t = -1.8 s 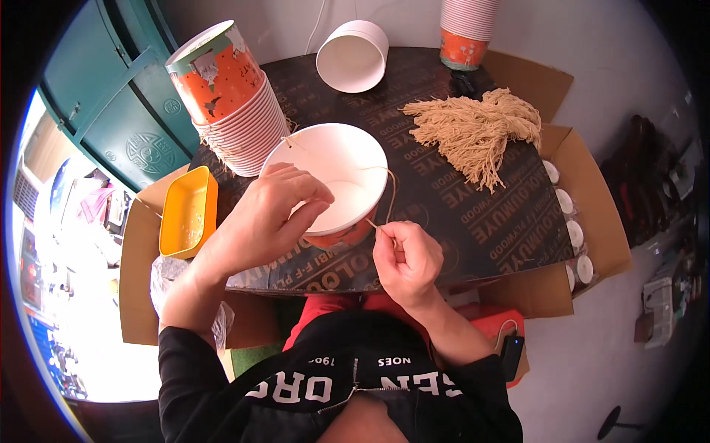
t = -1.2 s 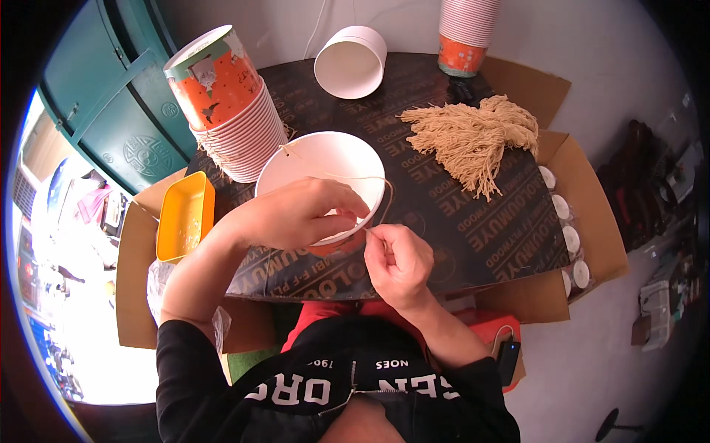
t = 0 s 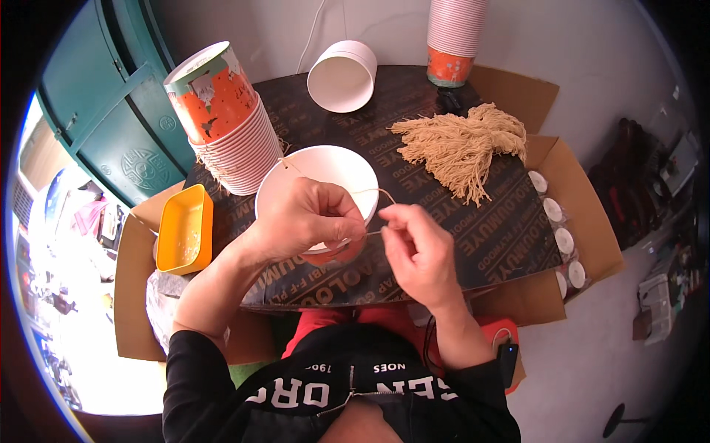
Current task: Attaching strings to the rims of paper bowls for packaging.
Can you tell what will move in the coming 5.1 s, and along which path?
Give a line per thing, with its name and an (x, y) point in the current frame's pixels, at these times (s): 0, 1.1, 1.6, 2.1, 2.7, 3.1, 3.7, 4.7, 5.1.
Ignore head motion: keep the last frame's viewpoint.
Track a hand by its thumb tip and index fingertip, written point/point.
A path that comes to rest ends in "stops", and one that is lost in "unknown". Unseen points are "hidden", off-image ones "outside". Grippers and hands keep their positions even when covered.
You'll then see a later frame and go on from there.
orange paper bowl with white interior: (318, 202) (320, 204) (319, 203) (328, 188) stops
tan twine string: (377, 190) (354, 199) (354, 204) (343, 206) (317, 189) (316, 185) (342, 217) (357, 218) (350, 221)
left hand: (358, 229)/(352, 232) (359, 226)/(354, 222) (353, 230)/(350, 223) (341, 219)/(336, 210) (344, 219)/(337, 214) (345, 222)/(342, 217) (331, 215)/(329, 215) (345, 216)/(351, 206) (338, 220)/(347, 200)
right hand: (386, 231)/(386, 215) (370, 224)/(374, 222) (370, 220)/(369, 213) (364, 222)/(357, 211) (356, 216)/(357, 213) (357, 212)/(360, 214) (368, 233)/(371, 234) (362, 224)/(365, 223) (366, 221)/(370, 222)

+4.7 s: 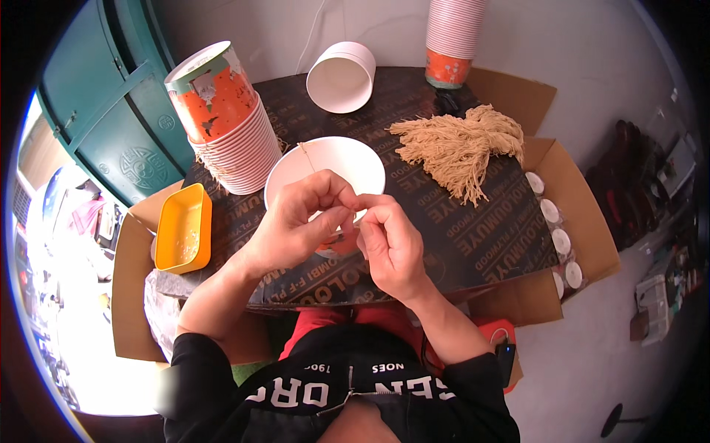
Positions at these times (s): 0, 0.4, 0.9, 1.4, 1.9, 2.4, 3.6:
tan twine string: (355, 217) (349, 220) (351, 221) (352, 210) (352, 234) (350, 227) (358, 220)
left hand: (344, 215)/(350, 206) (336, 219)/(346, 200) (337, 223)/(347, 205) (333, 237)/(340, 232) (343, 234)/(342, 228) (339, 238)/(347, 226) (311, 218)/(312, 220)
right hand: (360, 223)/(363, 222) (364, 221)/(368, 221) (363, 226)/(366, 228) (362, 221)/(369, 219) (357, 237)/(358, 233) (360, 231)/(355, 234) (378, 251)/(374, 248)

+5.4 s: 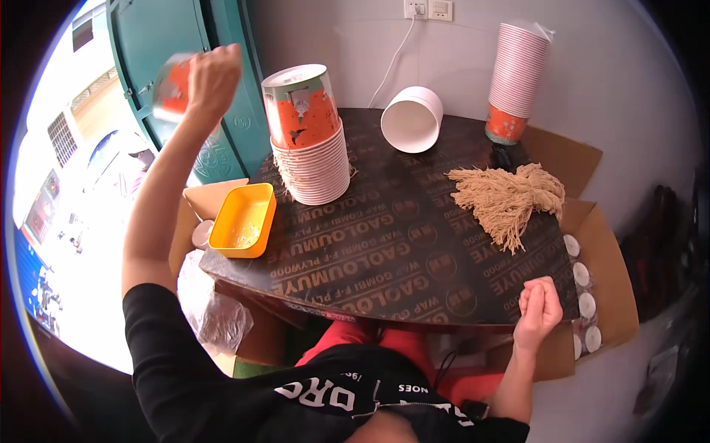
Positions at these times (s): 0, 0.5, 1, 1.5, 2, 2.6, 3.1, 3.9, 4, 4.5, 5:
orange paper bowl with white interior: (177, 89) (268, 56) (295, 93) (304, 101) stops
smartphone with lit screen: hidden hidden (473, 434) (473, 434) (459, 441) outside outside outside (460, 441) hidden hidden
left hand: (232, 66)/(231, 64) (329, 62)/(329, 62) (315, 112)/(325, 103) (323, 160)/(322, 156) (316, 186)/(313, 186) (316, 199)/(314, 201) (319, 204)/(316, 207) (321, 213)/(315, 216) (329, 218)/(323, 221) (343, 243)/(337, 243) (342, 242)/(335, 240)
right hand: (536, 286)/(525, 292) (552, 306)/(541, 313) (593, 321)/(585, 321) (504, 430)/(499, 438) (456, 431)/outside (445, 437)/outside (446, 437)/outside (441, 441)/outside outside (471, 325)/(466, 326) (467, 243)/(464, 248)

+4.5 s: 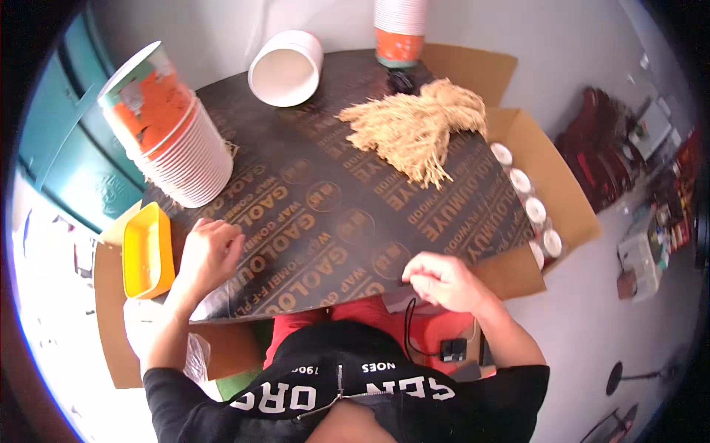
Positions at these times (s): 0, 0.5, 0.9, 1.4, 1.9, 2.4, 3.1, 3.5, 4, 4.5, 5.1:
orange paper bowl with white interior: (284, 74) (284, 74) (284, 74) (288, 80) (294, 92) (295, 100) (291, 113) (294, 125) (264, 165) (247, 190) (247, 190)
short stack of nested paper bowls: (295, 42) (295, 42) (295, 42) (297, 45) (298, 53) (289, 58) (289, 87) stops
left hand: (239, 240)/(234, 242) (238, 238)/(231, 240) (267, 142)/(260, 133) (269, 87)/(264, 83) (265, 100)/(265, 89) (256, 109)/(251, 111) (251, 127)/(245, 121) (253, 136)/(248, 118) (210, 171)/(219, 158) (185, 176)/(182, 168) (184, 229)/(181, 208)
right hand: (414, 280)/(409, 283) (379, 189)/(377, 195) (369, 158)/(367, 164) (365, 179)/(365, 178) (363, 182)/(363, 181) (362, 170)/(364, 172) (361, 171)/(361, 172) (355, 174)/(355, 145) (410, 142)/(405, 140) (443, 150)/(434, 146) (464, 166)/(465, 167)

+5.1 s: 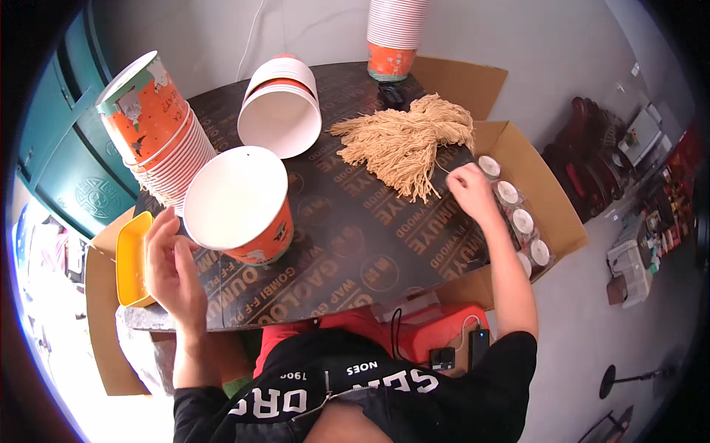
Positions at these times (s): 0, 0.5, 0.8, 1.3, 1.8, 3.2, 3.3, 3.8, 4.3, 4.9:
orange paper bowl with white interior: (238, 204) (238, 204) (238, 204) (238, 204) (238, 204) (239, 223) (239, 223) (238, 222) (237, 223) (231, 224)
tan twine string: (443, 169) (455, 180) (454, 176) (429, 190) (389, 211) (366, 261) (365, 260) (363, 264) (362, 265) (278, 228)
left hand: (177, 241)/(175, 220) (172, 284)/(172, 273) (178, 286)/(181, 276) (185, 290)/(188, 281) (189, 264)/(190, 239) (228, 236)/(230, 239) (228, 236)/(230, 239) (253, 250)/(269, 236) (248, 243)/(246, 249) (272, 237)/(270, 239)
right hand: (449, 180)/(450, 180) (464, 195)/(464, 203) (469, 188)/(471, 190) (428, 177)/(429, 175) (357, 266)/(360, 266) (285, 265)/(286, 274) (284, 264)/(285, 273) (278, 257)/(276, 263) (277, 258)/(277, 262) (281, 226)/(286, 232)

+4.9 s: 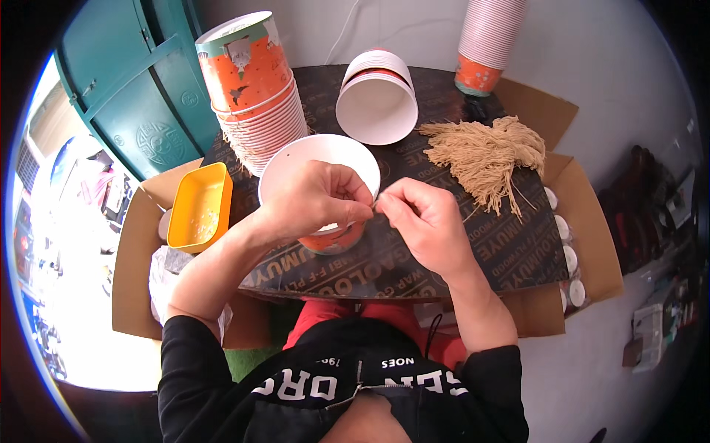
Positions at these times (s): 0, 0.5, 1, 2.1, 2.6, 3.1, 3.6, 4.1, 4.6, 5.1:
orange paper bowl with white interior: (321, 190) (329, 190) (330, 192) (327, 185) (330, 186) (302, 184) (312, 193) stops
tan twine string: (375, 203) (373, 189) (375, 183) (371, 184) (375, 185) (377, 196) (371, 186) (364, 205) (368, 197) (369, 199)
left hand: (366, 210)/(362, 212) (368, 206)/(363, 208) (368, 203)/(363, 206) (359, 201)/(356, 193) (356, 196)/(353, 196) (337, 182)/(334, 186) (348, 193)/(345, 195) (347, 194)/(347, 188) (360, 197)/(361, 187) (356, 200)/(356, 189)
right hand: (380, 201)/(381, 208) (391, 208)/(383, 193) (383, 207)/(383, 203) (376, 194)/(367, 181) (377, 205)/(384, 202) (384, 224)/(386, 221) (376, 209)/(379, 195) (376, 208)/(380, 207) (373, 199)/(364, 203) (376, 197)/(366, 202)

